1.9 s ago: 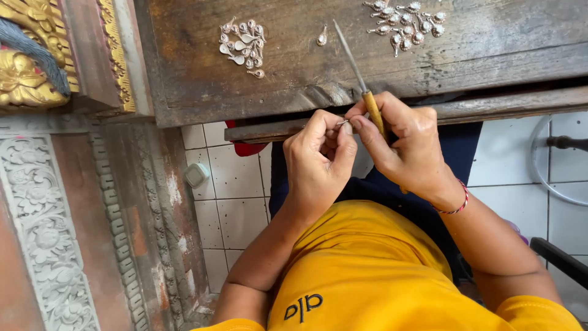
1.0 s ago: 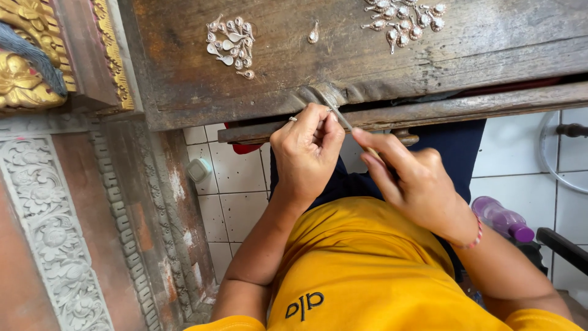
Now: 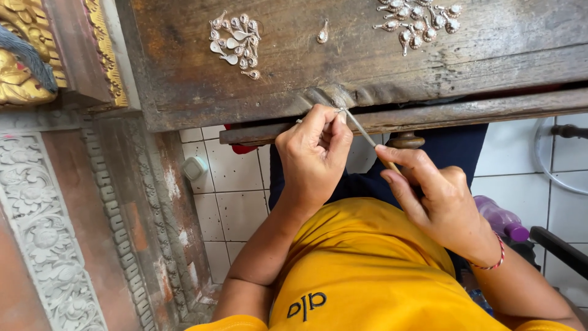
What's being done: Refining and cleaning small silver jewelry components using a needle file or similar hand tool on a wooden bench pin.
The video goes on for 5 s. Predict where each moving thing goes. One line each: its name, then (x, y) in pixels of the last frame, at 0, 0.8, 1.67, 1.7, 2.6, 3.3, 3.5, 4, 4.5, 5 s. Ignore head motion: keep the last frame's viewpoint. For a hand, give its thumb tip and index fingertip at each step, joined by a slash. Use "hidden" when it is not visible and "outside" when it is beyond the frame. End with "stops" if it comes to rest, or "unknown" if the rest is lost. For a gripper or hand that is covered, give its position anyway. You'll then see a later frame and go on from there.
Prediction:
needle file with wooden handle: (391, 165) (376, 151) (397, 160) (393, 162) (386, 120) (392, 148) (390, 164) (382, 150) (399, 165) (386, 154)
small silver teardrop jewelry piece: (341, 111) (341, 112) (343, 108) (343, 109) (356, 148) (343, 113) stops
left hand: (336, 118)/(336, 138) (338, 117)/(341, 138) (337, 116)/(337, 137) (338, 116)/(338, 138) (345, 146)/(351, 141) (343, 120)/(341, 119) (344, 119)/(342, 120) (343, 116)/(343, 119) (345, 117)/(342, 120) (339, 114)/(340, 128)
right hand: (388, 177)/(382, 151) (366, 154)/(358, 135) (396, 166)/(383, 144) (394, 169)/(381, 147) (368, 137)/(368, 141) (394, 163)/(387, 134) (387, 177)/(380, 146) (386, 162)/(368, 140) (399, 180)/(388, 150) (384, 172)/(374, 145)

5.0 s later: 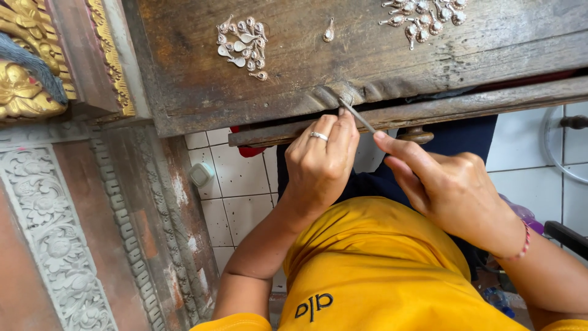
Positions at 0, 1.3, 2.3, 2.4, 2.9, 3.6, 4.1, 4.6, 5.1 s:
needle file with wooden handle: (393, 148) (377, 125) (417, 115) (416, 113) (407, 117) (400, 109) (391, 125) (390, 155) (378, 147)
small silver teardrop jewelry piece: (348, 108) (346, 107) (375, 138) (375, 140) (373, 149) (363, 123) (348, 113) stops
left hand: (345, 109)/(347, 123) (346, 112)/(343, 133) (375, 147)/(371, 149) (374, 148)/(372, 150) (363, 154)/(371, 159) (362, 131)/(360, 135) (348, 119)/(346, 134) (347, 114)/(349, 121) (343, 113)/(347, 122)
right hand: (392, 166)/(381, 139) (387, 136)/(364, 117) (386, 128)/(383, 126) (390, 130)/(387, 130) (381, 140)/(378, 139) (375, 123)/(377, 126) (376, 135)/(382, 89) (390, 169)/(383, 137) (376, 156)/(366, 128)

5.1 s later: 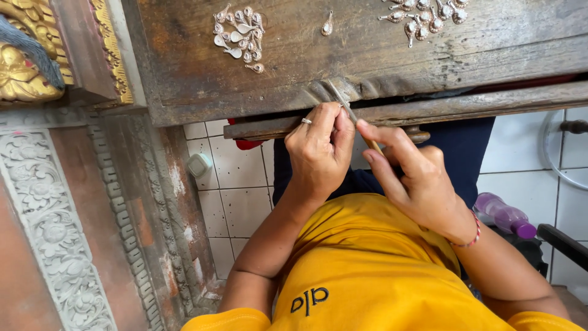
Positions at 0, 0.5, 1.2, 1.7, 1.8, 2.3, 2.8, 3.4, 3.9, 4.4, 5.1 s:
needle file with wooden handle: (373, 146) (381, 160) (377, 144) (376, 149) (370, 138) (370, 137) (375, 146) (411, 117) (413, 121) (398, 127) (398, 153)
small silver teardrop jewelry piece: (342, 107) (342, 108) (343, 105) (345, 105) (343, 104) (344, 103) (343, 104) (356, 119) (370, 125) (357, 114) (348, 100)
left hand: (338, 111)/(343, 120) (338, 113)/(343, 118) (339, 109)/(342, 121) (341, 108)/(342, 122) (341, 106)/(343, 121) (344, 104)/(343, 122) (341, 105)/(343, 121) (351, 120)/(356, 142) (362, 130)/(363, 124) (354, 122)/(351, 117) (350, 106)/(348, 105)
right hand: (371, 156)/(362, 126) (380, 172)/(371, 140) (371, 154)/(361, 125) (373, 158)/(363, 131) (367, 156)/(357, 129) (362, 140)/(351, 117) (371, 152)/(359, 128) (386, 119)/(380, 103) (378, 129)/(380, 121) (371, 135)/(366, 118) (393, 161)/(385, 134)

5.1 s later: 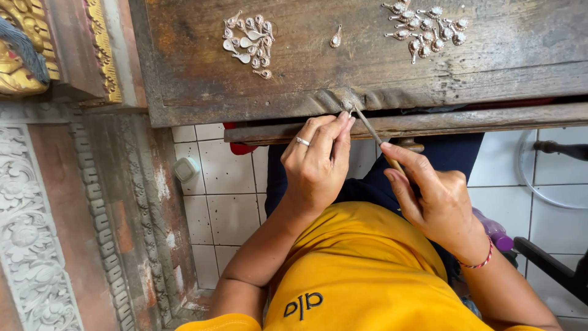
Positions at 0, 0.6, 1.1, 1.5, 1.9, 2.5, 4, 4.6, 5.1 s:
needle file with wooden handle: (394, 164) (393, 138) (376, 130) (388, 157) (399, 165) (372, 136) (401, 124) (390, 144) (384, 164)
small silver teardrop jewelry piece: (350, 111) (347, 110) (344, 109) (346, 111) (346, 109) (345, 111) (367, 139) (349, 117) (353, 117)
left hand: (352, 117)/(349, 116) (345, 119)/(347, 121) (342, 119)/(345, 123) (344, 119)/(347, 123) (344, 118)/(346, 122) (342, 118)/(345, 122) (360, 144)/(370, 145) (343, 122)/(343, 121) (349, 120)/(349, 123)
right hand: (389, 171)/(383, 145) (389, 152)/(384, 126) (374, 139)/(366, 116) (383, 168)/(374, 144) (392, 176)/(381, 148) (370, 145)/(359, 121) (373, 135)/(369, 134) (383, 153)/(394, 119) (387, 167)/(380, 143)

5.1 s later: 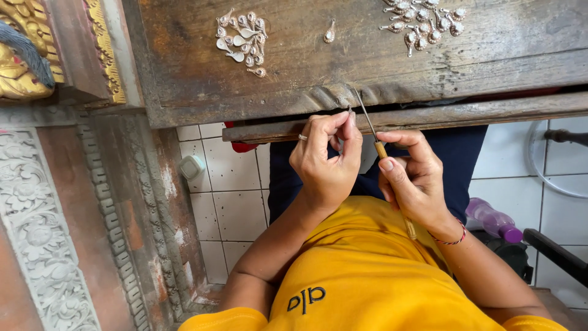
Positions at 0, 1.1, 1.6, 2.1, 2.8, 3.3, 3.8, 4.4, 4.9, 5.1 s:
needle file with wooden handle: (384, 157) (379, 138) (386, 135) (391, 137) (395, 142) (383, 138) (406, 105) (391, 118) (404, 153) (382, 127)
small silver teardrop jewelry piece: (350, 110) (351, 110) (351, 109) (350, 108) (349, 111) (349, 111) (353, 127) (347, 119) (348, 110) (348, 111)
left hand: (346, 114)/(347, 117) (343, 111)/(349, 115) (342, 112)/(347, 118) (340, 110)/(344, 124) (336, 118)/(342, 132) (334, 117)/(341, 132) (349, 133)/(347, 135) (347, 125)/(342, 131) (345, 117)/(343, 127) (342, 118)/(342, 131)
right hand: (388, 160)/(380, 136) (374, 141)/(364, 117) (380, 138)/(368, 117) (387, 142)/(373, 120) (392, 152)/(382, 134) (383, 146)/(368, 126) (381, 118)/(379, 115) (377, 127)/(396, 82) (406, 160)/(399, 141) (385, 134)/(373, 119)

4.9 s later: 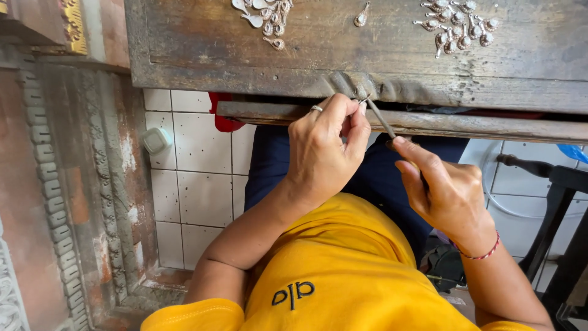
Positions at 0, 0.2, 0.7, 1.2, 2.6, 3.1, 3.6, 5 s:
needle file with wooden handle: (404, 154) (388, 125) (390, 116) (395, 131) (432, 127) (436, 122) (439, 120) (434, 128)
small silver teardrop jewelry piece: (362, 102) (362, 103) (362, 102) (363, 103) (386, 146) (382, 136) (386, 135) (403, 111)
left hand: (358, 109)/(354, 119) (354, 109)/(353, 123) (355, 110)/(354, 125) (356, 107)/(354, 126) (387, 157)/(381, 159) (379, 146)/(377, 149) (373, 136)/(384, 146) unknown
right hand: (404, 163)/(402, 142) (388, 133)/(381, 116) (384, 127)/(380, 101) (394, 138)/(387, 121) (401, 139)/(395, 140) (401, 132)/(400, 125) (405, 131)/(407, 134) (420, 108)/(414, 120)

